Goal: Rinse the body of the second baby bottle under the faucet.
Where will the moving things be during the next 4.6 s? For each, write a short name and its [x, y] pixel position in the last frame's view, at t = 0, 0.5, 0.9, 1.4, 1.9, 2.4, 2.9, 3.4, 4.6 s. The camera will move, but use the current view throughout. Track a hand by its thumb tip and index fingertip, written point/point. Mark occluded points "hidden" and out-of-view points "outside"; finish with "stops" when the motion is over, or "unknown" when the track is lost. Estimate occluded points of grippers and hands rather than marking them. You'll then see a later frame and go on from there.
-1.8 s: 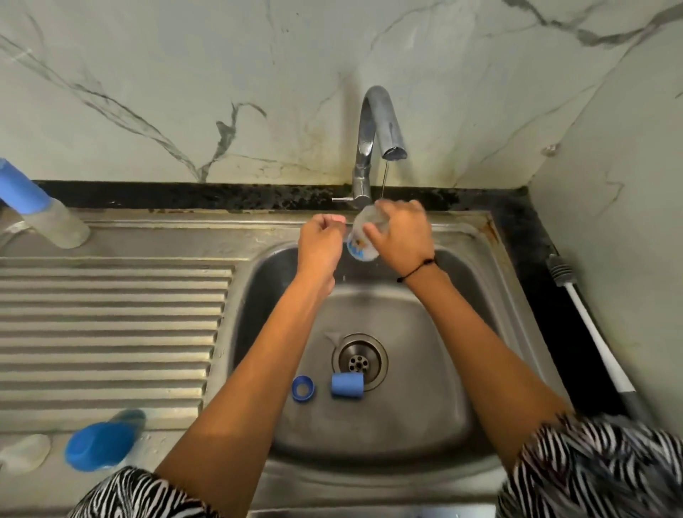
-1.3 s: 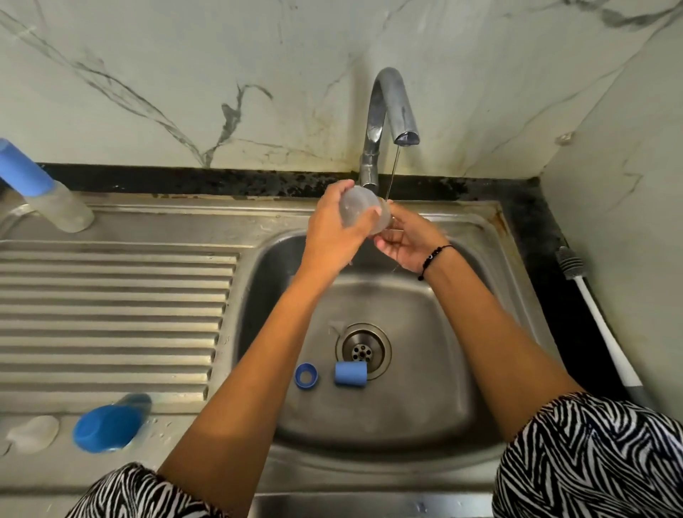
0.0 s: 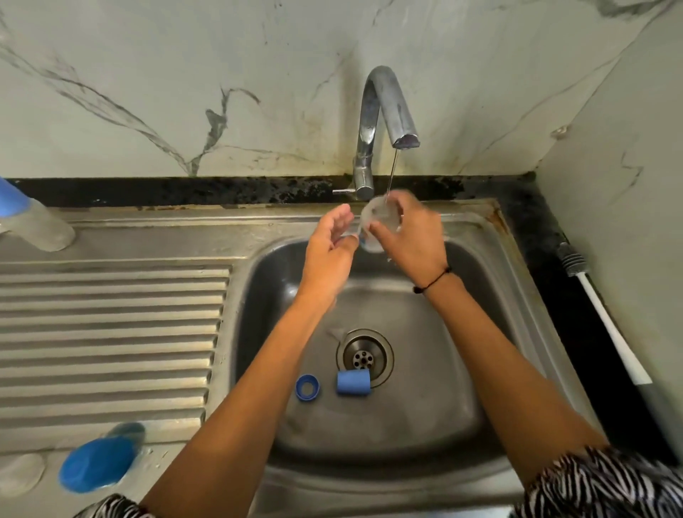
clear baby bottle body with cartoon print: [377, 223] [382, 244] [372, 241] [368, 252] [370, 225] [376, 222] [367, 243] [374, 288] outside
left hand: [351, 238]/[347, 205] [345, 244]/[341, 213] [345, 241]/[343, 212] [348, 238]/[346, 214] [380, 229]/[354, 191] [395, 232]/[368, 190] [381, 282]/[358, 257] [338, 350]/[352, 340] outside
right hand: [368, 219]/[384, 199] [371, 232]/[379, 222] [368, 226]/[379, 214] [366, 244]/[378, 235] [393, 216]/[373, 241] [392, 229]/[376, 239] [354, 245]/[368, 211] [340, 301]/[363, 267] outside

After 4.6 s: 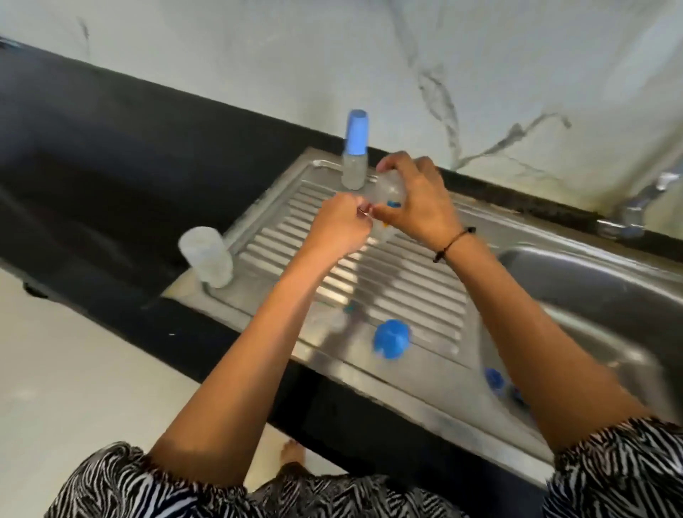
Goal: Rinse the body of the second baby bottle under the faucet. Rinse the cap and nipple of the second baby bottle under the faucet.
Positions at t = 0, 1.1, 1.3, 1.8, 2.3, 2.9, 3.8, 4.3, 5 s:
clear baby bottle body with cartoon print: [388, 199] [256, 210] [256, 212] [252, 215] [252, 215] [252, 215] hidden hidden hidden
periwinkle blue bottle screw ring: [494, 378] hidden hidden hidden hidden [505, 382] [648, 261] [653, 243] [668, 251]
left hand: [366, 217]/[372, 216] [283, 237]/[243, 216] [281, 240]/[240, 219] [323, 250]/[305, 216] [542, 364]/[551, 345] [533, 378]/[523, 373] [666, 262]/[659, 249] outside/[675, 249] outside
right hand: [367, 208]/[379, 170] [244, 223]/[236, 185] [246, 229]/[234, 187] [336, 242]/[316, 195] [571, 355]/[542, 326] [528, 384]/[518, 376] outside/[678, 252] outside/[666, 246] outside/[681, 251]

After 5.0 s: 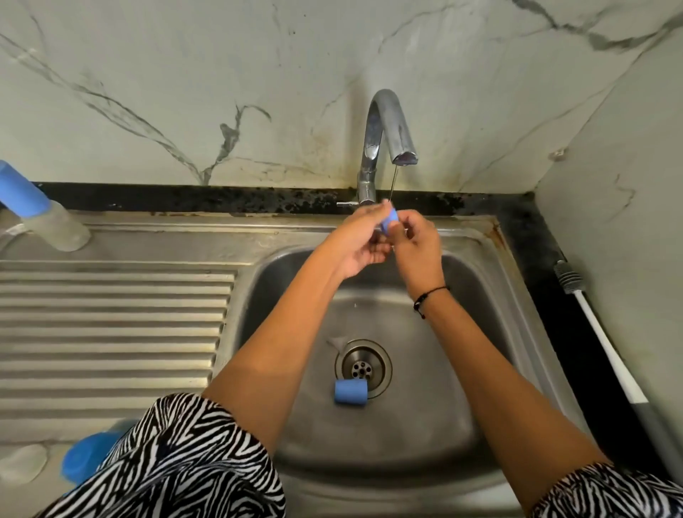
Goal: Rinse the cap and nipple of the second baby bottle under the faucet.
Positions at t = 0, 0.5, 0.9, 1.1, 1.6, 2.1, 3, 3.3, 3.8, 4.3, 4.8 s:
periwinkle blue bottle screw ring: [388, 220] [388, 210] [384, 210] [372, 213] [383, 214] [377, 216] [377, 228] [380, 229] [380, 226] [384, 215] [370, 230]
left hand: [391, 206]/[396, 215] [382, 192]/[392, 223] [383, 201]/[390, 218] [363, 196]/[381, 218] [379, 201]/[387, 209] [368, 196]/[381, 215] [361, 220]/[381, 228] [364, 224]/[377, 229] [360, 235]/[373, 236] [363, 244]/[376, 244] [366, 254]/[374, 252]
right hand: [390, 223]/[380, 225] [379, 215]/[378, 215] [385, 220]/[380, 218] [374, 225]/[368, 220] [379, 222]/[375, 220] [373, 231]/[371, 221] [390, 251]/[388, 246] [380, 244]/[379, 242] [378, 243]/[375, 242] [382, 226]/[381, 235] [388, 217]/[371, 224]

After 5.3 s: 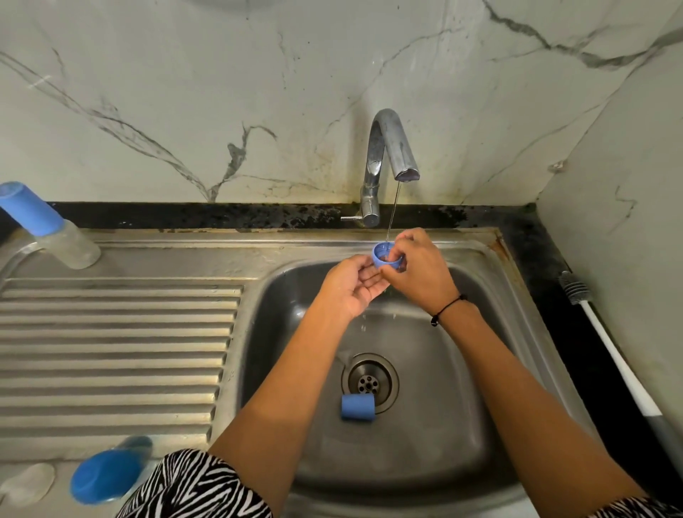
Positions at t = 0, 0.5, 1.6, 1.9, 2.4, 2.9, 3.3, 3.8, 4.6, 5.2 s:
periwinkle blue bottle screw ring: [387, 254] [386, 258] [339, 294] [270, 351] [47, 369] outside outside stops
clear silicone bottle nipple: [344, 357] [344, 357] [344, 357] [344, 357] [344, 357] [344, 357] [344, 357] hidden hidden [384, 270]
left hand: [371, 262]/[384, 261] [364, 270]/[376, 268] [318, 302]/[328, 285] [221, 381]/[239, 349] outside outside outside/[13, 352] [275, 409]/[303, 371] [327, 363]/[333, 355] [369, 273]/[381, 263]
right hand: [382, 265]/[390, 263] [379, 270]/[382, 241] [337, 318]/[334, 286] [262, 369]/[265, 337] [36, 393]/[50, 355] outside [35, 382]/[37, 349] [330, 388]/[310, 368] [341, 361]/[347, 341] [373, 275]/[374, 264]

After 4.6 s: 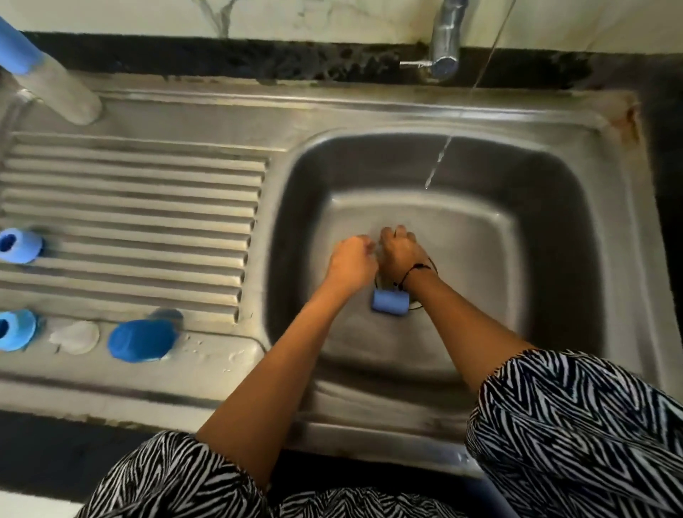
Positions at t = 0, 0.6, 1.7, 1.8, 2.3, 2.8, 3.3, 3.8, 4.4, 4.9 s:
clear silicone bottle nipple: hidden [449, 148] [460, 99] [457, 97] [472, 81] [468, 102] [460, 100] [451, 113] [466, 96] [457, 111]
left hand: [363, 256]/[370, 248] [430, 150]/[448, 138] [437, 119]/[457, 108] [443, 115]/[465, 108] [438, 138]/[447, 139] [439, 151]/[449, 150] [460, 102]/[488, 77] [442, 96]/[444, 122] [423, 153]/[438, 137] [418, 151]/[431, 137]
right hand: [378, 254]/[387, 234] [435, 154]/[439, 139] [437, 88]/[465, 82] [438, 96]/[453, 69] [454, 94]/[465, 82] [462, 102]/[465, 96] [493, 73]/[461, 121] [461, 94]/[457, 98] [452, 99]/[468, 96] [450, 103]/[459, 116]

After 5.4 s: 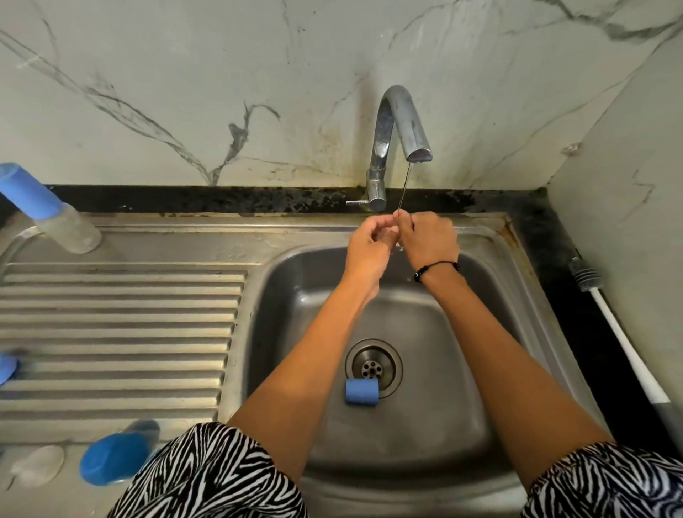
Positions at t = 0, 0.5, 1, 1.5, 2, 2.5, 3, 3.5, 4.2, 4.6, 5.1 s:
clear silicone bottle nipple: [394, 228] [384, 216] [393, 231] [343, 285] [267, 347] [42, 355] [54, 358] [65, 361] stops
periwinkle blue cylindrical bottle cap: [361, 391] [361, 391] [361, 391] [361, 391] [361, 391] [361, 391] [361, 391] [361, 391] [357, 394] [383, 274] [391, 224]
left hand: [393, 230]/[399, 221] [375, 202]/[391, 228] [368, 255]/[377, 251] [324, 285]/[342, 273] [212, 359]/[235, 327] outside/[18, 361] [2, 377]/[32, 341] [259, 368]/[279, 352] [343, 378]/[351, 365] [367, 269]/[376, 269] [374, 201]/[400, 220]
right hand: [401, 205]/[408, 232] [376, 207]/[389, 210] [382, 229]/[391, 221] [334, 296]/[339, 272] [262, 349]/[268, 348] [45, 353]/[43, 342] [83, 359]/[72, 327] [302, 359]/[287, 344] [359, 389]/[358, 372] [373, 274]/[373, 260] [365, 210]/[377, 204]

